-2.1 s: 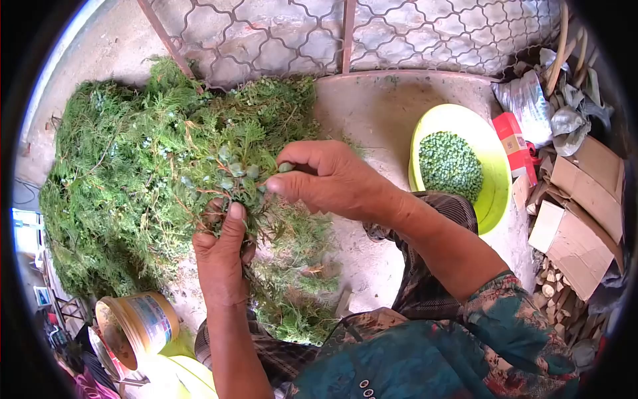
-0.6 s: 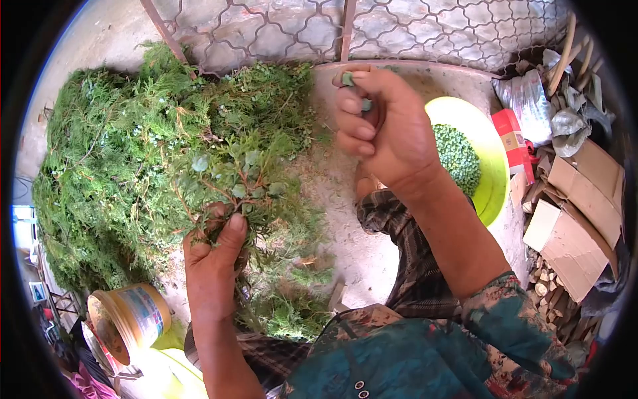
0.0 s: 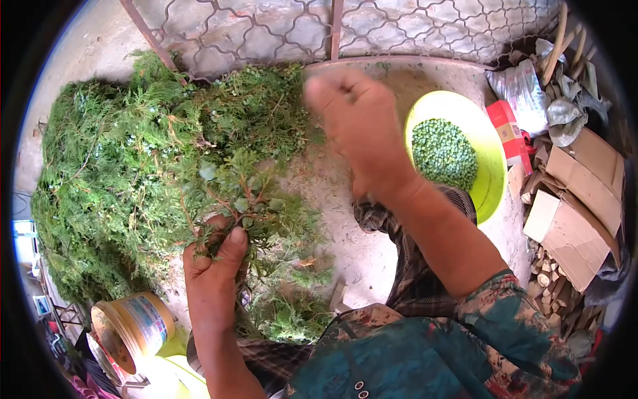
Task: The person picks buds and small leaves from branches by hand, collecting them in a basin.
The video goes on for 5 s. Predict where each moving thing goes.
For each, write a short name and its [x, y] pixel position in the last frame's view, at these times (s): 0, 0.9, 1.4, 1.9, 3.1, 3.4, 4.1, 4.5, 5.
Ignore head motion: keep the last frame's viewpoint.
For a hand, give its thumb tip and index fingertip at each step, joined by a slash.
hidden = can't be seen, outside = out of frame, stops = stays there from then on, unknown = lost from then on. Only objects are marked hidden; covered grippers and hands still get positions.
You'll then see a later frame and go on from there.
cypress branch with green buds: [236, 204] [238, 208] [229, 206] [223, 208] [188, 210] [190, 208] [210, 216] stops
handful of green buds: hidden hidden hidden hidden hidden hidden hidden [282, 182] [322, 127]
left hand: [235, 227]/[227, 220] [240, 231]/[238, 225] [239, 229]/[234, 224] [224, 235]/[219, 224] [187, 233]/[187, 224] [188, 233]/[188, 223] [200, 245]/[195, 231] [199, 237]/[195, 223] [205, 237]/[201, 223]
right hand: [307, 95]/[310, 106] [267, 158]/[269, 164] [264, 194]/[260, 176] [266, 171]/[271, 173] [249, 212]/[246, 204] [239, 221]/[236, 211] [266, 152]/[273, 174] [255, 205]/[245, 190] [306, 104]/[298, 105]

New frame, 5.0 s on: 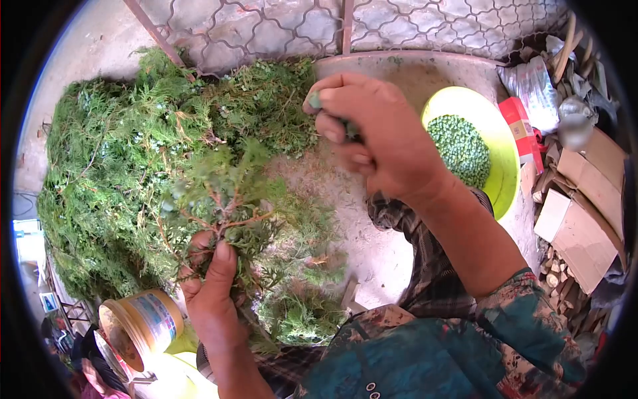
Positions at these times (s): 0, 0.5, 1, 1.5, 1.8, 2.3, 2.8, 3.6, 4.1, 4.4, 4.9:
cypress branch with green buds: [223, 214] [192, 214] [205, 219] [194, 218] [211, 212] [212, 209] [213, 208] [219, 212] [203, 209] [200, 211] [207, 210]
handful of green buds: [344, 125] [292, 202] [273, 214] [497, 73] hidden hidden hidden hidden hidden hidden hidden
handful of green buds: hidden hidden hidden hidden hidden hidden [310, 205] [293, 215] [284, 221] [262, 234] [276, 209]
left hand: [218, 242]/[213, 227] [189, 243]/[195, 224] [205, 239]/[200, 222] [171, 243]/[182, 233] [208, 239]/[206, 223] [240, 233]/[233, 215] [208, 237]/[213, 211] [208, 248]/[226, 237] [195, 230]/[217, 243] [213, 231]/[216, 223] [206, 234]/[218, 271]
right hand: [328, 99]/[318, 101] [248, 224]/[245, 212] [255, 217]/[258, 198] [500, 44]/[485, 42] [475, 143]/[480, 136] [243, 224]/[252, 202] [281, 159]/[290, 192] [234, 225]/[241, 233] [255, 175]/[259, 215] [239, 241]/[234, 222] [258, 245]/[253, 234]

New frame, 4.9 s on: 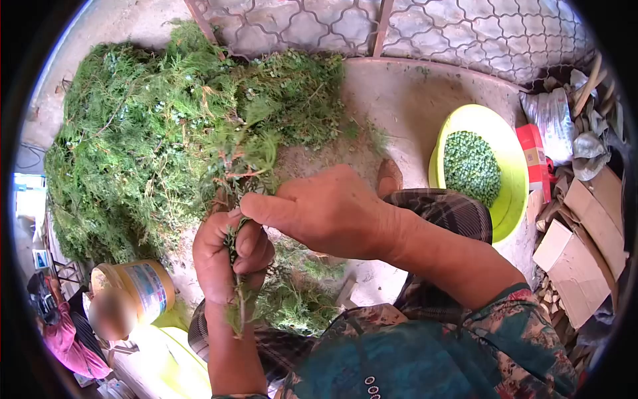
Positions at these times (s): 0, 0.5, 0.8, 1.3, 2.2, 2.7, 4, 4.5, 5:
cypress branch with green buds: [235, 180] [229, 195] [229, 201] [210, 220] [231, 221] [227, 232] [237, 200] [241, 181] [269, 168]
handful of green buds: [308, 187] [328, 164] [329, 165] [331, 166] [312, 186] hidden [358, 119] [502, 93] hidden
left hand: [229, 204]/[236, 243] [219, 208]/[222, 250] [212, 209]/[238, 195] [187, 206]/[198, 184] [203, 197]/[219, 189] [198, 198]/[210, 192] [220, 194]/[232, 193] [237, 195]/[252, 194] [283, 201]/[283, 194]
right hand: [280, 223]/[278, 211] [321, 120]/[301, 151] [269, 179]/[274, 212] [314, 133]/[303, 140] [295, 160]/[287, 176] [272, 185]/[279, 215] [371, 88]/[336, 90] [498, 61]/[494, 64] [440, 127]/[439, 126]

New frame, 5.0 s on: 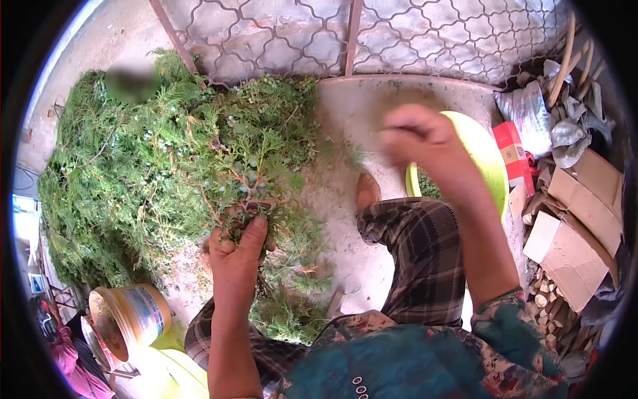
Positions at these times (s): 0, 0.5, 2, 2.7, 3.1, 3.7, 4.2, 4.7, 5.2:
cypress branch with green buds: [244, 190] [223, 198] hidden hidden [147, 274] [201, 263] [245, 259] [258, 259] [263, 263]
left hand: [257, 217]/[258, 211] [248, 216]/[261, 226] [198, 213]/[205, 218] [192, 226]/[193, 232] [152, 287]/[153, 284] [190, 266]/[193, 265] [223, 244]/[225, 252] [233, 237]/[234, 232] [236, 233]/[243, 225]
right hand: [384, 140]/[385, 139] [235, 162]/[236, 150] [191, 216]/[198, 200] [189, 208]/[197, 197] [180, 178]/[180, 189] [170, 194]/[178, 227] [209, 206]/[218, 228] [233, 186]/[227, 212] [275, 119]/[279, 133]

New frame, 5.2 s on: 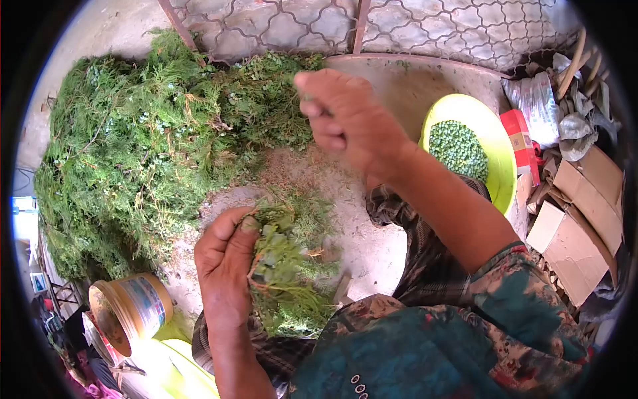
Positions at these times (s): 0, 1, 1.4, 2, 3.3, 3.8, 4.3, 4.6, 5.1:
cypress branch with green buds: [279, 254] [251, 260] [237, 258] [227, 266] [269, 241] [242, 241] [269, 241] [273, 244] [249, 251]
handful of green buds: hidden [359, 108] [305, 193] [318, 203] [288, 195] [319, 187] [286, 205] [284, 207] [294, 211]
left hand: [247, 221]/[255, 210] [221, 220]/[230, 208] [206, 221]/[218, 208] [208, 223]/[225, 221] [230, 211]/[231, 200] [210, 207]/[213, 201] [234, 215]/[232, 201] [238, 215]/[239, 210] [207, 216]/[217, 211]
right hand: [296, 86]/[298, 104] [344, 90]/[329, 110] [271, 225]/[267, 209] [301, 188]/[280, 203] [265, 217]/[265, 212] [305, 143]/[282, 181] [253, 223]/[257, 221] [259, 222]/[263, 221] [270, 176]/[263, 203]

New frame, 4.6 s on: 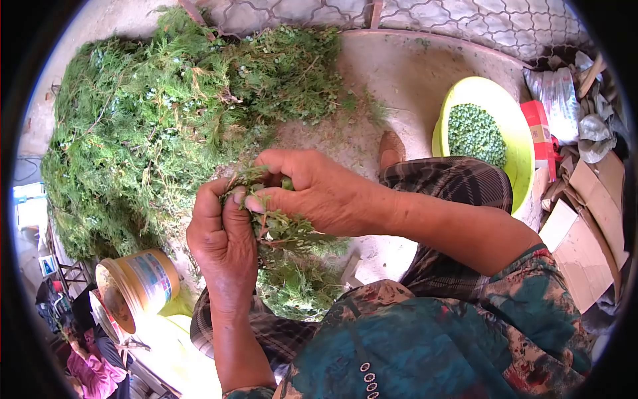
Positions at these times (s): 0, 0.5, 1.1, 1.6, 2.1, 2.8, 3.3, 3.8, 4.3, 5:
cypress branch with green buds: [274, 224] [246, 231] [239, 230] [246, 218] [253, 215] [266, 217] [260, 234] [269, 227] [264, 217] [227, 219]
handful of green buds: [287, 184] [296, 189] [284, 185] [298, 155] [381, 69] hidden hidden hidden hidden hidden
left hand: [237, 191]/[239, 186] [201, 193]/[213, 187] [205, 190]/[206, 186] [197, 185]/[200, 176] [206, 182]/[216, 169] [224, 175]/[228, 168] [209, 176]/[219, 176] [223, 174]/[233, 174] [217, 176]/[228, 170] [183, 188]/[189, 179]
right hand: [259, 199]/[264, 199] [268, 148]/[261, 179] [247, 215]/[253, 216] [301, 91]/[259, 136] [375, 35]/[362, 52] [222, 197]/[244, 195] [226, 212]/[241, 206] [237, 176]/[247, 194] [253, 164]/[256, 150] [322, 51]/[318, 59]

